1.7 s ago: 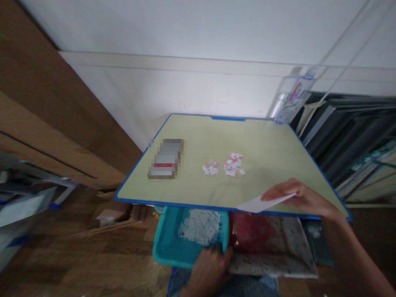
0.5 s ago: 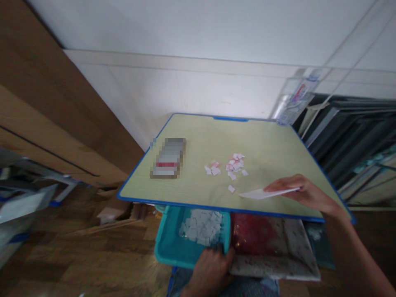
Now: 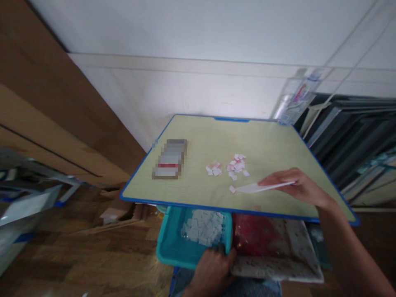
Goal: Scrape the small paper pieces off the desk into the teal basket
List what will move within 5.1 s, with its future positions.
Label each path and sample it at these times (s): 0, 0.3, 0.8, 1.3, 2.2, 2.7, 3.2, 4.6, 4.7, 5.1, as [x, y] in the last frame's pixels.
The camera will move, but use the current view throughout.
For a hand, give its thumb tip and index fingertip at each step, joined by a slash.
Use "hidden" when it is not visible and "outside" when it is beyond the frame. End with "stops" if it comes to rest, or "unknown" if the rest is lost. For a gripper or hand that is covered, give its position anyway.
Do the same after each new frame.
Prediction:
white plastic scraper card: [264, 187] [256, 180] [241, 184] [250, 189] [297, 207] [274, 175] [280, 181] [298, 201] [300, 207] [240, 196]
small white paper piece: [233, 189] [228, 188] [220, 187] [212, 193] stops
small white paper piece: [246, 173] [246, 173] [246, 173] [246, 173] [246, 173] [246, 174] [248, 181] [261, 208] [261, 209] [212, 201]
right hand: [275, 191]/[262, 188] [263, 184]/[251, 180] [246, 188]/[235, 185] [261, 190]/[250, 187] [307, 214]/[294, 212] [278, 180]/[270, 178] [286, 186]/[277, 184] [307, 207]/[295, 204] [309, 210]/[296, 207] [245, 201]/[236, 199]

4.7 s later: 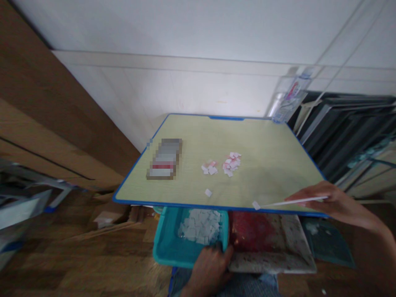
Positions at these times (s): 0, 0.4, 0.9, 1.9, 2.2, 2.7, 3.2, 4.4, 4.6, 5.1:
white plastic scraper card: [293, 202] [235, 194] [222, 199] [260, 163] [262, 166] [262, 182] [261, 186] [257, 195] [255, 187] [262, 189]
small white paper piece: [208, 192] [208, 192] [198, 205] hidden hidden hidden hidden hidden hidden hidden
small white paper piece: [256, 205] [207, 200] [196, 214] hidden hidden hidden hidden hidden hidden hidden
right hand: [302, 204]/[290, 202] [240, 199]/[232, 197] [227, 203]/[219, 203] [264, 165]/[258, 163] [267, 172]/[260, 169] [268, 188]/[258, 184] [267, 192]/[256, 186] [261, 200]/[250, 196] [258, 193]/[250, 191] [266, 196]/[257, 192]

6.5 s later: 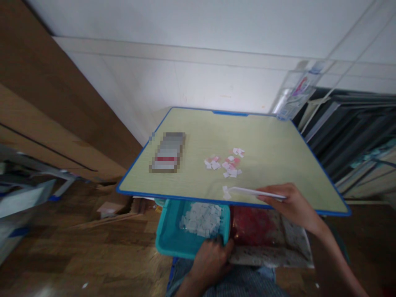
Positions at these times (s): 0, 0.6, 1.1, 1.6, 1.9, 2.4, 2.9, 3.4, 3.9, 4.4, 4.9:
white plastic scraper card: [257, 192] [243, 200] [251, 181] [256, 178] [258, 180] [280, 184] [274, 174] [266, 173] [279, 196] [292, 207] [263, 158]
right hand: [261, 198]/[252, 197] [248, 203]/[238, 201] [254, 188]/[246, 184] [260, 184]/[254, 182] [263, 185]/[256, 182] [286, 190]/[280, 186] [279, 179]/[273, 176] [275, 176]/[265, 173] [294, 200]/[279, 196] [302, 215]/[287, 208] [267, 164]/[262, 162]

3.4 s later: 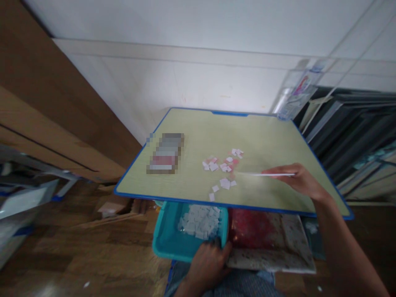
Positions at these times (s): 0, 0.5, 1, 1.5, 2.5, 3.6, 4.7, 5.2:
white plastic scraper card: [265, 175] [278, 199] [291, 210] [262, 160] [274, 179] [262, 173] [279, 180] [263, 185]
right hand: [274, 178]/[264, 175] [293, 203]/[278, 199] [302, 219]/[286, 212] [265, 166]/[260, 163] [288, 183]/[274, 179] [270, 178]/[259, 173] [290, 188]/[282, 186] [269, 184]/[273, 187]

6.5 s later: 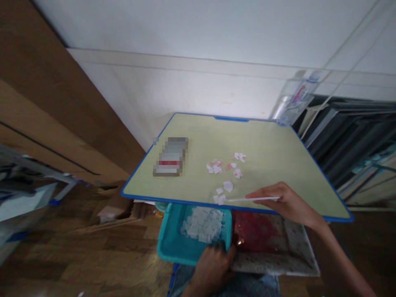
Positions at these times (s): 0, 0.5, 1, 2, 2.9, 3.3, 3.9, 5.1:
white plastic scraper card: [252, 200] [241, 198] [257, 193] [255, 199] [249, 202] [245, 203] [250, 206] [239, 198]
right hand: [258, 204]/[246, 200] [245, 203]/[235, 201] [260, 200]/[252, 196] [260, 204]/[250, 200] [254, 209]/[242, 205] [251, 207]/[239, 204] [258, 209]/[245, 205] [244, 203]/[233, 199]

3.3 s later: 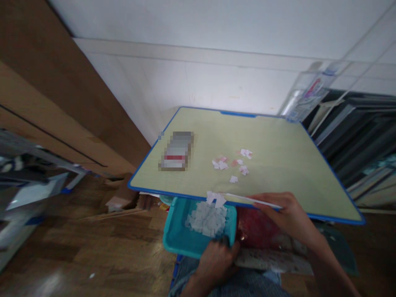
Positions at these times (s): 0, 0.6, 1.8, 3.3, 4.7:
white plastic scraper card: [252, 200] [257, 203] [247, 195] [245, 192] [240, 188]
left hand: [237, 266]/[238, 244] [235, 267]/[237, 247] [237, 266]/[236, 246] [236, 268]/[236, 249] [236, 266]/[235, 252]
right hand: [258, 205]/[246, 201] [266, 206]/[252, 202] [251, 200]/[240, 196] [248, 198]/[240, 198] [245, 190]/[235, 187]

